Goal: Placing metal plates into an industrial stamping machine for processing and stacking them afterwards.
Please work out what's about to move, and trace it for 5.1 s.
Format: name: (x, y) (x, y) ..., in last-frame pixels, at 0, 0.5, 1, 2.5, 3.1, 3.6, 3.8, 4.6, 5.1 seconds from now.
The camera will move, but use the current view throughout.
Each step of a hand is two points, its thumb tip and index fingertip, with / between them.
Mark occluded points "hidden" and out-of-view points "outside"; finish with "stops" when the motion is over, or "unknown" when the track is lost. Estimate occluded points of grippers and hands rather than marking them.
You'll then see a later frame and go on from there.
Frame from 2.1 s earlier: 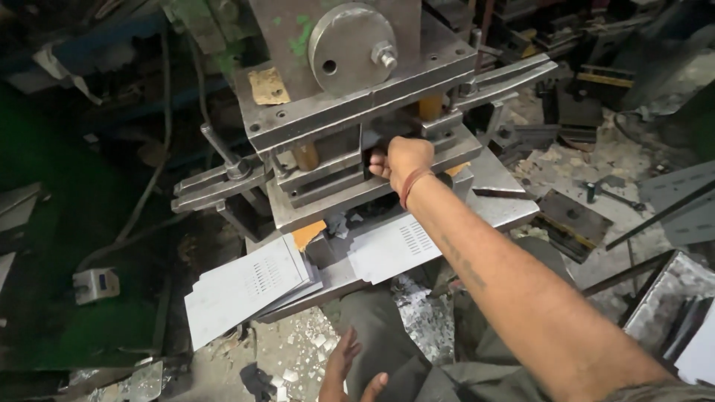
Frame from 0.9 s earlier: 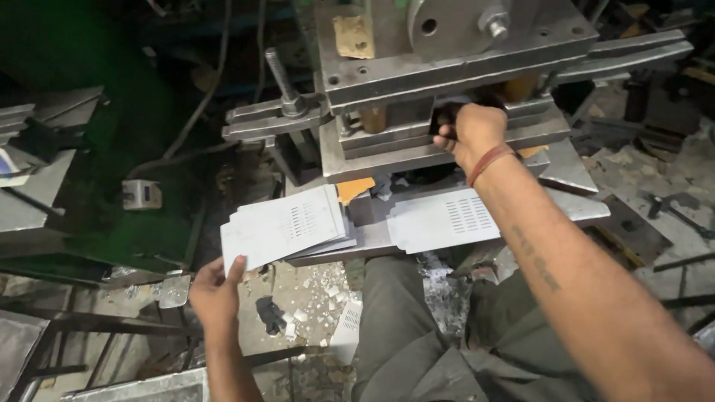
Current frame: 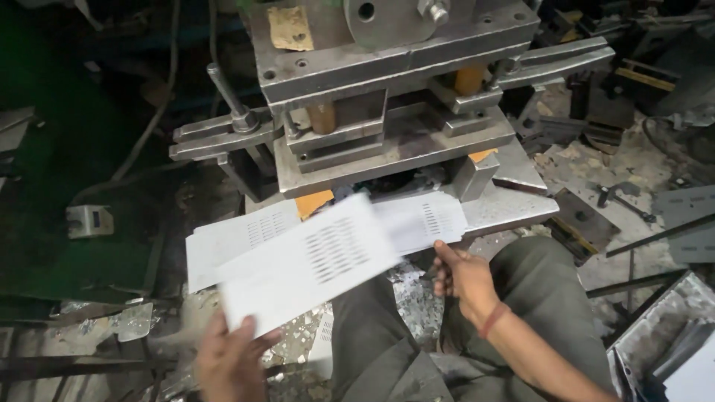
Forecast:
slotted grey metal plate: (309, 266) (408, 150) (411, 97) (409, 181) (409, 225) stops
slotted grey metal plate: (240, 242) (240, 242) (240, 242) (259, 236) (284, 258) (421, 139) (430, 104) (417, 107) (418, 110)
slotted grey metal plate: hidden hidden hidden hidden hidden (243, 249) (243, 249) (249, 232) (239, 254)
left hand: (251, 324)/(243, 293) (347, 179)/(342, 165) (375, 268)/(380, 249) (268, 259)/(250, 197) (270, 246)/(257, 229) (314, 263)/(304, 233) (322, 282)/(314, 249) (280, 253)/(253, 200) (239, 237)/(223, 220)
right hand: (436, 245)/(437, 264) (432, 167)/(425, 176) (412, 118)/(401, 113) (440, 201)/(433, 212) (374, 310)/(362, 281) (440, 157)/(430, 160) (423, 127)/(415, 124) (422, 120)/(408, 119) (425, 124)/(416, 128)

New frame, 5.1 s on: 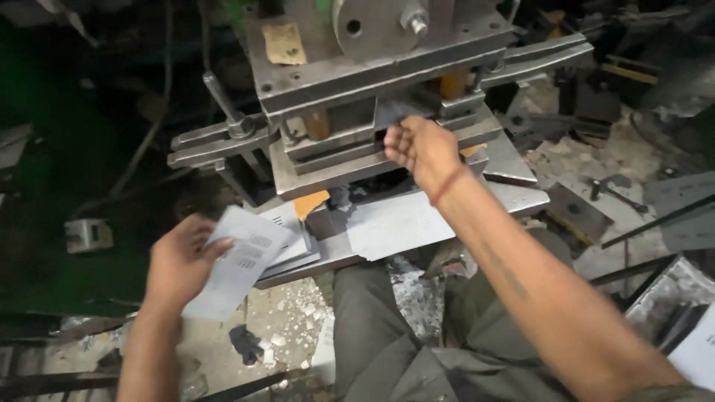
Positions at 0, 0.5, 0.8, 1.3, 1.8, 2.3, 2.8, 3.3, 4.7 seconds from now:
slotted grey metal plate: (402, 112) (404, 225) (404, 225) (404, 225) (404, 225) (404, 225) (404, 225) hidden hidden
slotted grey metal plate: (237, 262) (301, 314) (370, 268) (407, 108) (403, 106) (394, 110) (398, 113) (406, 230) (403, 229)
slotted grey metal plate: (284, 229) (284, 229) (284, 229) (284, 229) (284, 229) (251, 247) (243, 272) (293, 299) (410, 103)
left hand: (236, 247)/(219, 230) (282, 283)/(277, 270) (335, 246)/(321, 215) (321, 276)/(312, 247) (291, 278)/(288, 257) (258, 289)/(248, 219) (227, 275)/(222, 262) (276, 288)/(280, 281) (309, 304)/(305, 280)
right hand: (412, 126)/(403, 130) (422, 250)/(418, 260) (404, 268)/(396, 273) (411, 128)/(403, 121) (400, 126)/(388, 121) (403, 121)/(387, 126) (409, 118)/(397, 124) (430, 244)/(426, 260) (413, 123)/(404, 119)

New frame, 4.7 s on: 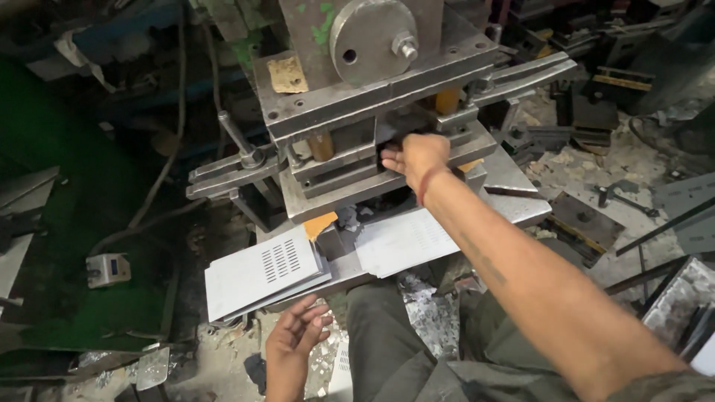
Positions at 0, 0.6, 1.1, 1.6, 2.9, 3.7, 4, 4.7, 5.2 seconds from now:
slotted grey metal plate: (404, 127) (398, 128) (400, 136) (397, 191) (403, 240) (403, 240) (403, 240) hidden hidden
slotted grey metal plate: (263, 271) (263, 271) (266, 262) (255, 299) (398, 122) (392, 129) (395, 132) (405, 237) (405, 237)
slotted grey metal plate: hidden hidden hidden (270, 253) (270, 253) (260, 266) (257, 265) (302, 319) (395, 212)
left hand: (318, 324)/(314, 300) (311, 316)/(308, 293) (288, 296)/(269, 241) (240, 297)/(234, 289) (324, 304)/(319, 282) (281, 302)/(262, 242) (279, 301)/(259, 241) (280, 312)/(281, 304) (317, 264)/(310, 238)
right hand: (408, 145)/(399, 142) (400, 148)/(388, 144) (403, 145)/(388, 151) (430, 209)/(422, 210) (402, 143)/(389, 141) (397, 147)/(384, 151) (403, 142)/(388, 149) (436, 257)/(430, 269) (436, 222)/(429, 229)

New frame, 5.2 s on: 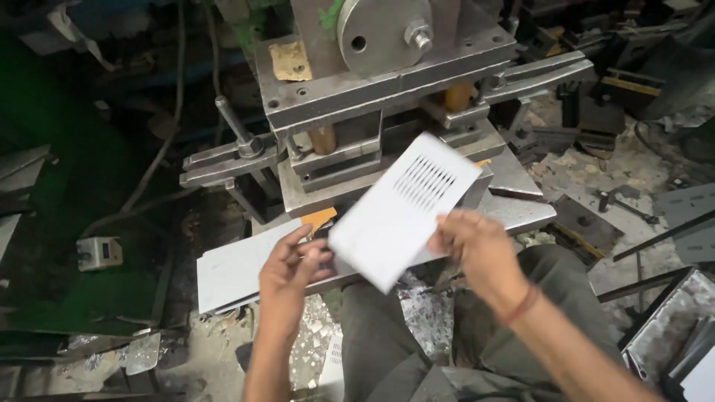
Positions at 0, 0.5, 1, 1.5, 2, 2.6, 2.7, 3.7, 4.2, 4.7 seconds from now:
slotted grey metal plate: (404, 212) (414, 119) (410, 118) (410, 122) (389, 161) (407, 238) stops
slotted grey metal plate: (246, 266) (246, 266) (246, 266) (261, 255) (241, 303) (365, 284) (384, 278) (410, 120) (403, 122) (410, 126)
slotted grey metal plate: hidden hidden hidden hidden (269, 258) (269, 258) (269, 258) (269, 258) (255, 261) (264, 261)
left hand: (316, 257)/(310, 229) (319, 286)/(316, 260) (290, 281)/(288, 256) (269, 298)/(255, 229) (218, 296)/(216, 290) (338, 272)/(338, 260) (350, 262)/(350, 238) (312, 291)/(312, 266) (269, 292)/(255, 231) (239, 265)/(226, 250)
right hand: (443, 221)/(435, 228) (418, 139)/(406, 134) (411, 143)/(401, 139) (414, 134)/(400, 138) (416, 170)/(405, 177) (415, 286)/(409, 302) (422, 273)/(418, 285) (408, 139)/(396, 135) (407, 138)/(394, 139) (416, 132)/(401, 139)

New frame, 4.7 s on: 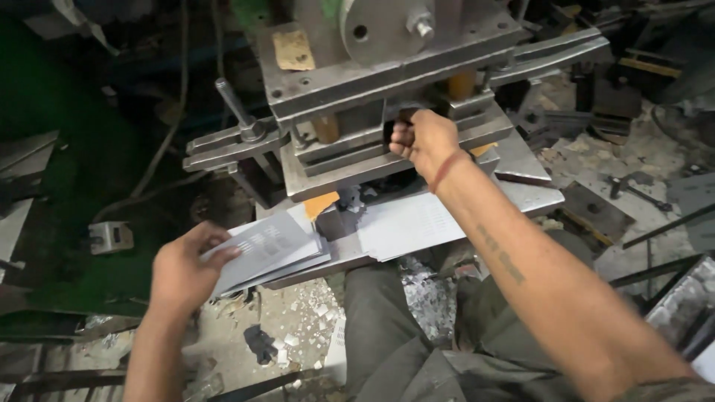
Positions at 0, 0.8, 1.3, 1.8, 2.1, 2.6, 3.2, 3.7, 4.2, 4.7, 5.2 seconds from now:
slotted grey metal plate: (409, 109) (404, 225) (404, 225) (404, 225) (404, 225) (404, 225) (404, 225) hidden hidden hidden hidden
slotted grey metal plate: (259, 251) (372, 269) (387, 139) (404, 109) (403, 98) (403, 101) (407, 108) (417, 220) (407, 226) stops
slotted grey metal plate: hidden (254, 251) (254, 251) (254, 251) (254, 251) (254, 251) (262, 246) (254, 275) (379, 262) (408, 105) (406, 106)
left hand: (240, 255)/(226, 240) (335, 256)/(334, 234) (290, 280)/(287, 251) (285, 298)/(282, 273) (293, 298)/(289, 274) (298, 289)/(296, 265) (282, 282)/(267, 218) (244, 259)/(238, 249) (330, 244)/(319, 210) (329, 272)/(326, 245) (323, 280)/(322, 253)
right hand: (416, 115)/(401, 123) (409, 270)/(402, 274) (430, 134)/(420, 132) (418, 124)/(409, 124) (414, 114)/(400, 110) (407, 124)/(393, 118) (411, 117)/(395, 123) (442, 238)/(435, 242) (415, 255)/(407, 259) (414, 127)/(406, 122) (405, 124)/(392, 119)

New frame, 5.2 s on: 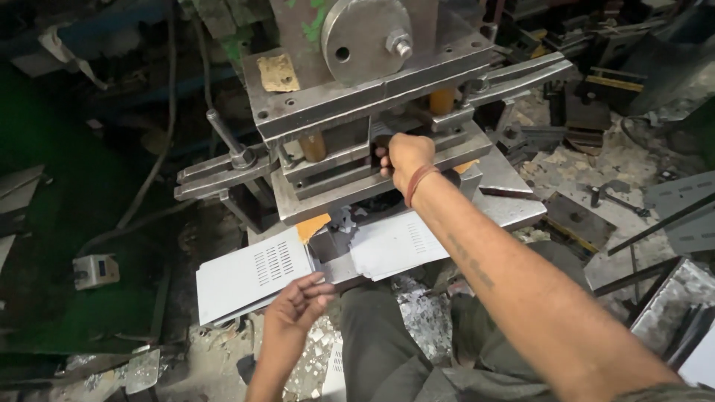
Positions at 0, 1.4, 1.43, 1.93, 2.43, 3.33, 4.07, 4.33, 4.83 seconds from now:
slotted grey metal plate: (397, 130) (409, 240) (401, 240) stops
slotted grey metal plate: (254, 275) (285, 315) (289, 316) (302, 335) (311, 335) (398, 169) (395, 118) (398, 117) (386, 134)
left hand: (323, 300)/(321, 274) (264, 303)/(262, 293) (270, 305)/(268, 294) (294, 324)/(294, 315) (303, 328)/(301, 315) (320, 288)/(315, 260) (331, 349)/(327, 329) (343, 344)/(338, 324) (276, 277)/(262, 245)
right hand: (396, 146)/(384, 142) (434, 257)/(429, 274) (433, 258)/(431, 282) unknown

